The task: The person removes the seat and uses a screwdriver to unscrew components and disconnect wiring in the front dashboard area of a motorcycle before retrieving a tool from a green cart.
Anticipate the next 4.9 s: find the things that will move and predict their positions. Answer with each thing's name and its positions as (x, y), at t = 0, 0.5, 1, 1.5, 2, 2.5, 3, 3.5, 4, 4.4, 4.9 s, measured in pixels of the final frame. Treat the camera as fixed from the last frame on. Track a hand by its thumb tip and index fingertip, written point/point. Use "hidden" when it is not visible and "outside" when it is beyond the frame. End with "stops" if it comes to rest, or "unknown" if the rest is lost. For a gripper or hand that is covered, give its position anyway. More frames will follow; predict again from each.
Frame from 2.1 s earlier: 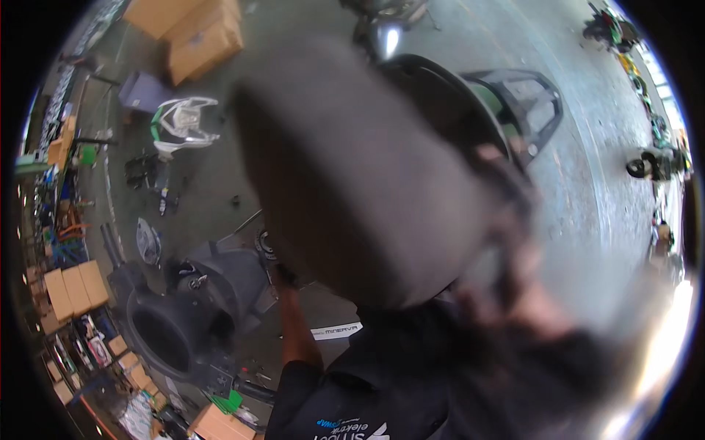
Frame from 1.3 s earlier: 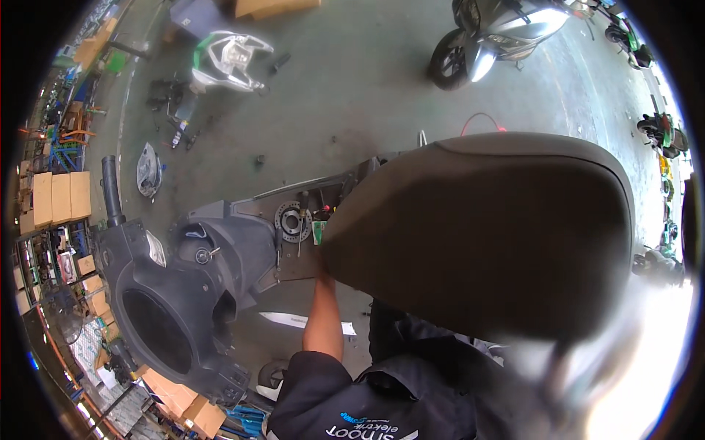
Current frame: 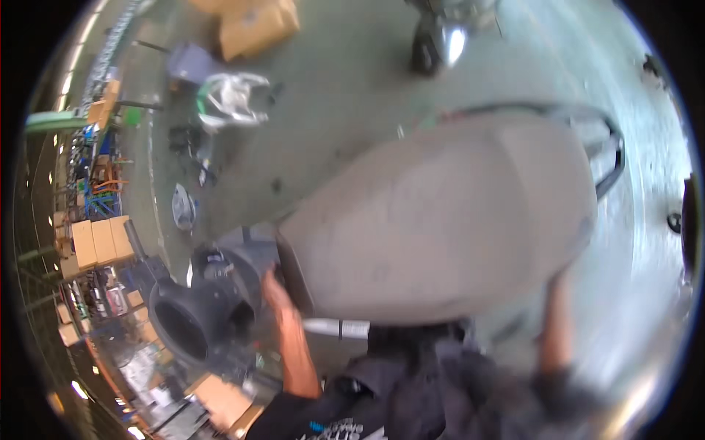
dark grey scooter seat: (446, 220) (442, 206) (443, 202) (414, 207) (430, 212) (430, 212) (430, 212) hidden hidden hidden hidden
long metal T-handle wrench: hidden hidden hidden (303, 308) (288, 317) (302, 307) (295, 301) (279, 272) (273, 274) stops
left hand: (268, 260)/(278, 256) (274, 253)/(285, 249) (273, 262)/(282, 265) (265, 289)/(274, 299) (232, 314)/(237, 323) (255, 299)/(258, 295) (248, 303)/(254, 294) (240, 283)/(241, 275) (236, 290)/(232, 281) stops
right hand: (593, 234)/(579, 220) (583, 223)/(564, 216) (477, 279)/(473, 274) (352, 305)/(354, 305) (347, 307)/(348, 310) (375, 316)/(373, 312) (357, 305)/(360, 295) (338, 265)/(337, 261) (327, 259)/(329, 255) (329, 256)/(329, 255) (325, 263)/(327, 247)

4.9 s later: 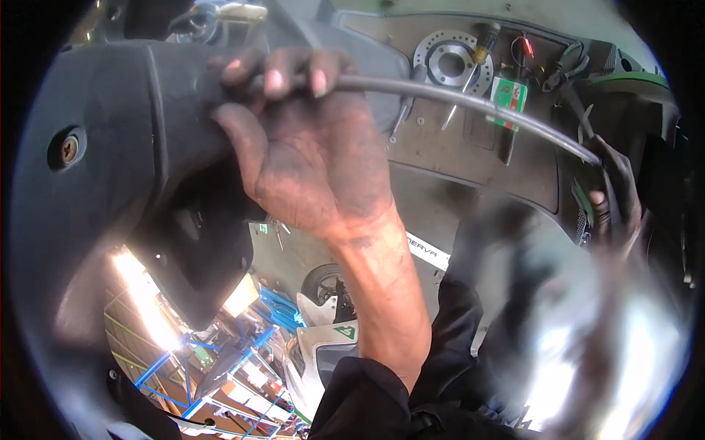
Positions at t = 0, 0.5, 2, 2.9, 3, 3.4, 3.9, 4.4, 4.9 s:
long metal T-handle wrench: (446, 97) (435, 100) (472, 98) (461, 92) (462, 92) (469, 98) (483, 93) (464, 80) (468, 80)
right hand: (598, 180)/(599, 138) (600, 170)/(590, 151) (610, 148)/(581, 164) (597, 138)/(574, 128) (593, 159)/(582, 135) (591, 165)/(604, 118) (590, 134)/(573, 118) (570, 157)/(586, 100) (629, 124)/(580, 101)

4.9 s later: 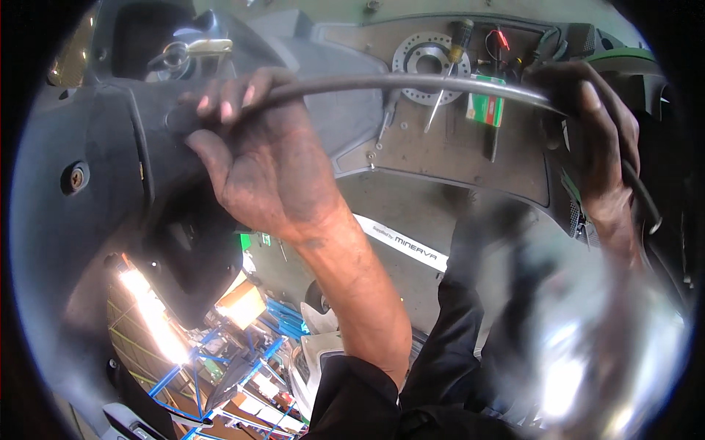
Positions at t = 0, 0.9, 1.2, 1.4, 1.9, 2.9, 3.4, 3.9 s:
long metal T-handle wrench: (408, 81) (417, 74) (415, 80) (425, 102) (527, 105) (515, 94) stops
screwdriver with yellow and black handle: (453, 63) (453, 63) (453, 63) (453, 63) (452, 63) hidden hidden (460, 354)
small red and black switch: (500, 41) (500, 41) (500, 41) (500, 41) (500, 41) (504, 44) (501, 72) (294, 385)
left hand: (181, 136)/(189, 111) (181, 132)/(187, 109) (178, 132)/(184, 102) (218, 138)/(257, 73) (442, 119)/(428, 115) (509, 79)/(505, 61) (519, 78)/(496, 72) (279, 363)/(292, 350)
right hand: (595, 96)/(545, 84) (564, 69)/(544, 58) (556, 85)/(535, 81) (564, 140)/(541, 138) (536, 164)/(531, 158) (582, 264)/(565, 276) (579, 304)/(578, 291) outside/(520, 418)

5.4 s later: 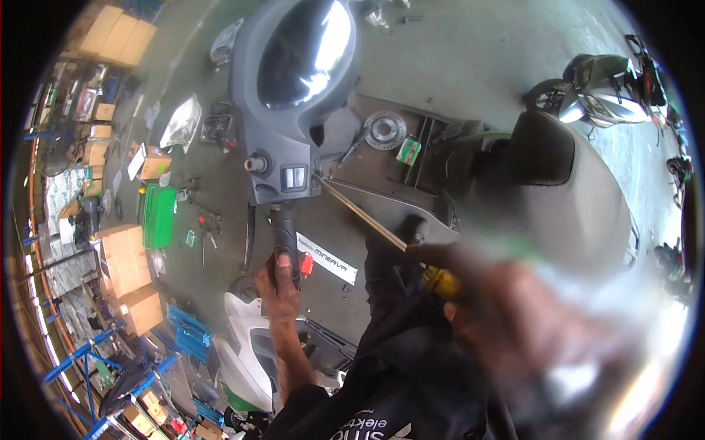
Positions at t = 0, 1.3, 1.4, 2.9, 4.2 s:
screwdriver with yellow and black handle: (416, 260) (202, 119) (191, 123) (400, 227) (357, 85)
small red and black switch: (306, 264) hidden hidden (281, 273) hidden
grey scooter handlebar with dashboard: (305, 53) (294, 101) (294, 108) (313, 49) (305, 55)
left hand: (280, 257)/(290, 257) (265, 239)/(279, 260) (266, 238)/(280, 261) (254, 244)/(282, 255) (300, 266)/(283, 270)
right hand: (461, 318)/(434, 261) (111, 249)/(99, 202) (96, 230)/(90, 191) (475, 347)/(456, 305) (406, 104)/(426, 117)

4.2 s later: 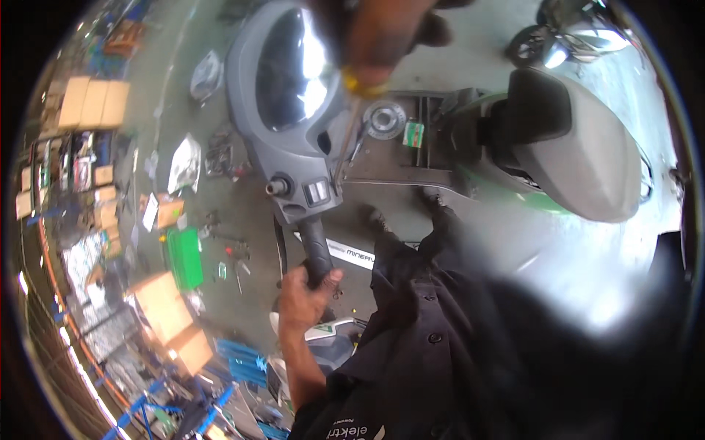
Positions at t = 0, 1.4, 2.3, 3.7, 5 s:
screwdriver with yellow and black handle: (359, 93) (431, 273) (434, 254) (398, 225) (368, 279)
grey scooter handlebar with dashboard: (292, 71) (287, 72) (294, 77) (290, 76) (315, 63)
left hand: (342, 271)/(326, 278) (344, 266)/(334, 282) (361, 275)/(347, 286) (347, 267)/(340, 275) (365, 276)/(356, 273)
right hand: (417, 109)/(432, 111) (448, 304)/(439, 267) (470, 308)/(452, 256) (400, 269)/(401, 231) (404, 415)/(428, 234)

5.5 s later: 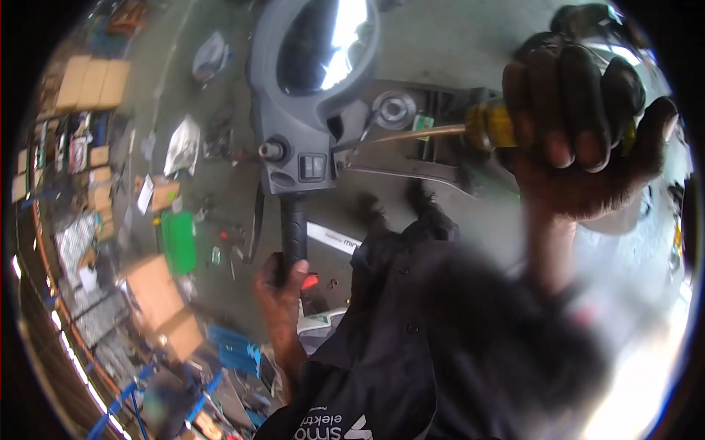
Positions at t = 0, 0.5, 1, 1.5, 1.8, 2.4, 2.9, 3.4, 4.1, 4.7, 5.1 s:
screwdriver with yellow and black handle: (471, 129) (403, 25) (260, 8) outside (292, 41) (273, 23) (328, 52) hidden hidden hidden hidden
small red and black switch: (308, 282) (299, 278) (303, 272) (306, 273) (308, 274) hidden hidden (316, 277) (376, 205) (388, 189) (388, 189)
grey scooter handlebar with dashboard: (322, 42) (321, 44) (316, 48) (313, 33) (308, 48) (312, 47) (313, 28) (324, 34) stops
small black handlebar switch: (340, 161) (340, 161) hidden hidden hidden hidden hidden (340, 164) (343, 167) (360, 161) (362, 161)
left hand: (302, 262)/(298, 262) (272, 256)/(275, 265) (292, 253)/(289, 258) (298, 247)/(296, 252) (296, 249)/(296, 258) (302, 246)/(298, 254) (302, 252)/(298, 256) (293, 259)/(293, 263) (333, 186)/(354, 170) (340, 166)/(365, 176) (344, 167)/(369, 179)

